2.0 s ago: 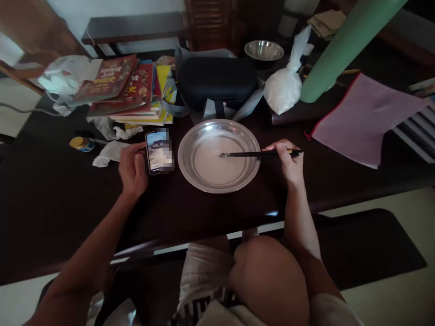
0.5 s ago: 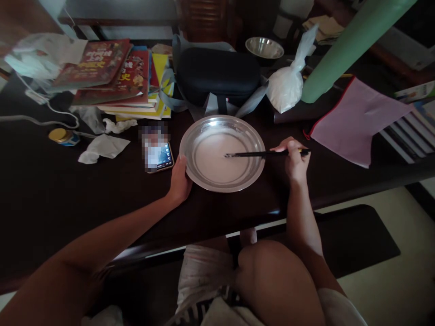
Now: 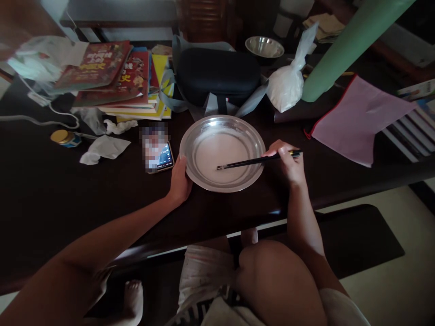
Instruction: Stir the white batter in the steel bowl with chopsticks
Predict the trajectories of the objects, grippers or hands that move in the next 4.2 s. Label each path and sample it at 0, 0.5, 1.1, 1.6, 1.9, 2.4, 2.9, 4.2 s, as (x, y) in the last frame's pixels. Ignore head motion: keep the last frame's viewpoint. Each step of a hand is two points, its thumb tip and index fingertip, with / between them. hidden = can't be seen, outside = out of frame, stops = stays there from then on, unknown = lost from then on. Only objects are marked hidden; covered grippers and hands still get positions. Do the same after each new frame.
black chopsticks: (259, 160) (260, 154) (262, 160) (260, 154) (259, 159) (262, 153) (268, 153) (263, 159)
right hand: (279, 147)/(268, 156) (278, 146)/(269, 153) (281, 145)/(271, 153) (277, 146)/(268, 153) (277, 146)/(268, 154) (279, 145)/(269, 149) (289, 142)/(276, 149) (282, 144)/(272, 151)

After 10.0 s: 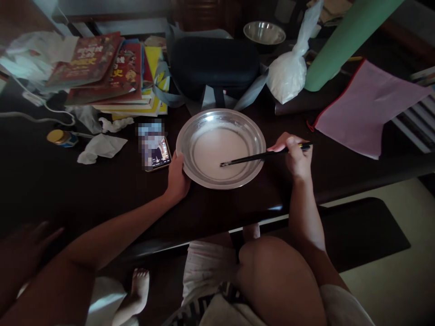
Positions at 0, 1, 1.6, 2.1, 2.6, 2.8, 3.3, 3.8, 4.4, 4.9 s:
black chopsticks: (266, 155) (265, 149) (260, 155) (259, 154) (261, 151) (268, 155) (258, 156) (256, 152) (265, 156) (256, 156)
right hand: (288, 136)/(274, 152) (286, 136)/(274, 150) (279, 141)/(269, 153) (278, 143)/(268, 152) (278, 142)/(268, 150) (291, 137)/(277, 151) (277, 142)/(267, 152) (274, 144)/(265, 150) (286, 138)/(273, 153) (274, 143)/(264, 153)

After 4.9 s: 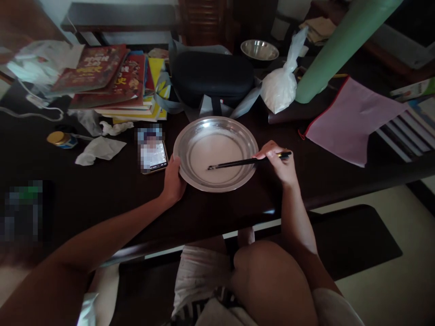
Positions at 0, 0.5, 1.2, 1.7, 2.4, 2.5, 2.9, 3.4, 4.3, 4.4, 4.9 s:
black chopsticks: (249, 161) (252, 156) (249, 159) (257, 155) (248, 158) (256, 156) (257, 156) (258, 160) (250, 162) (249, 157) (258, 157)
right hand: (265, 150)/(257, 159) (268, 147)/(260, 155) (264, 151)/(257, 157) (274, 146)/(264, 155) (264, 152)/(256, 157) (274, 145)/(263, 155) (273, 146)/(263, 155) (277, 145)/(265, 157) (266, 151)/(257, 160) (265, 151)/(257, 156) (274, 145)/(263, 156)

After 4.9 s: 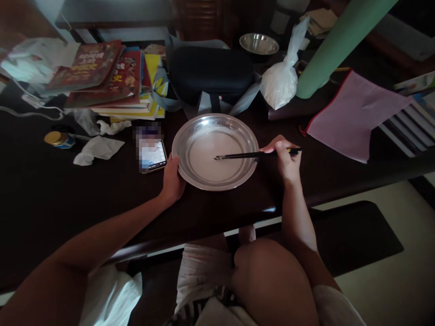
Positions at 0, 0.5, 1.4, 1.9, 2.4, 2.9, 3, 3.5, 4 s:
black chopsticks: (258, 154) (254, 159) (248, 154) (258, 153) (255, 159) (247, 158) (251, 152) (259, 154) (255, 159)
right hand: (275, 142)/(264, 153) (271, 145)/(261, 156) (264, 148)/(256, 155) (275, 142)/(264, 153) (271, 145)/(261, 156) (263, 150)/(255, 156) (267, 146)/(258, 152) (277, 142)/(264, 153) (271, 145)/(261, 157)

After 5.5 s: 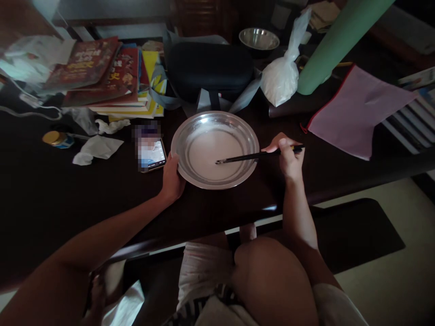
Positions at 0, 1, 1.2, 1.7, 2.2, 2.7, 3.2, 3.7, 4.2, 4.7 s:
black chopsticks: (260, 155) (249, 153) (260, 154) (250, 157) (251, 151) (259, 151) (258, 156) (248, 155) (255, 149) (260, 153)
right hand: (278, 139)/(266, 152) (265, 147)/(257, 152) (279, 139)/(266, 151) (266, 146)/(258, 154) (265, 145)/(258, 151) (276, 140)/(265, 150) (275, 141)/(264, 153) (263, 147)/(256, 155) (271, 141)/(262, 150) (280, 139)/(267, 151)

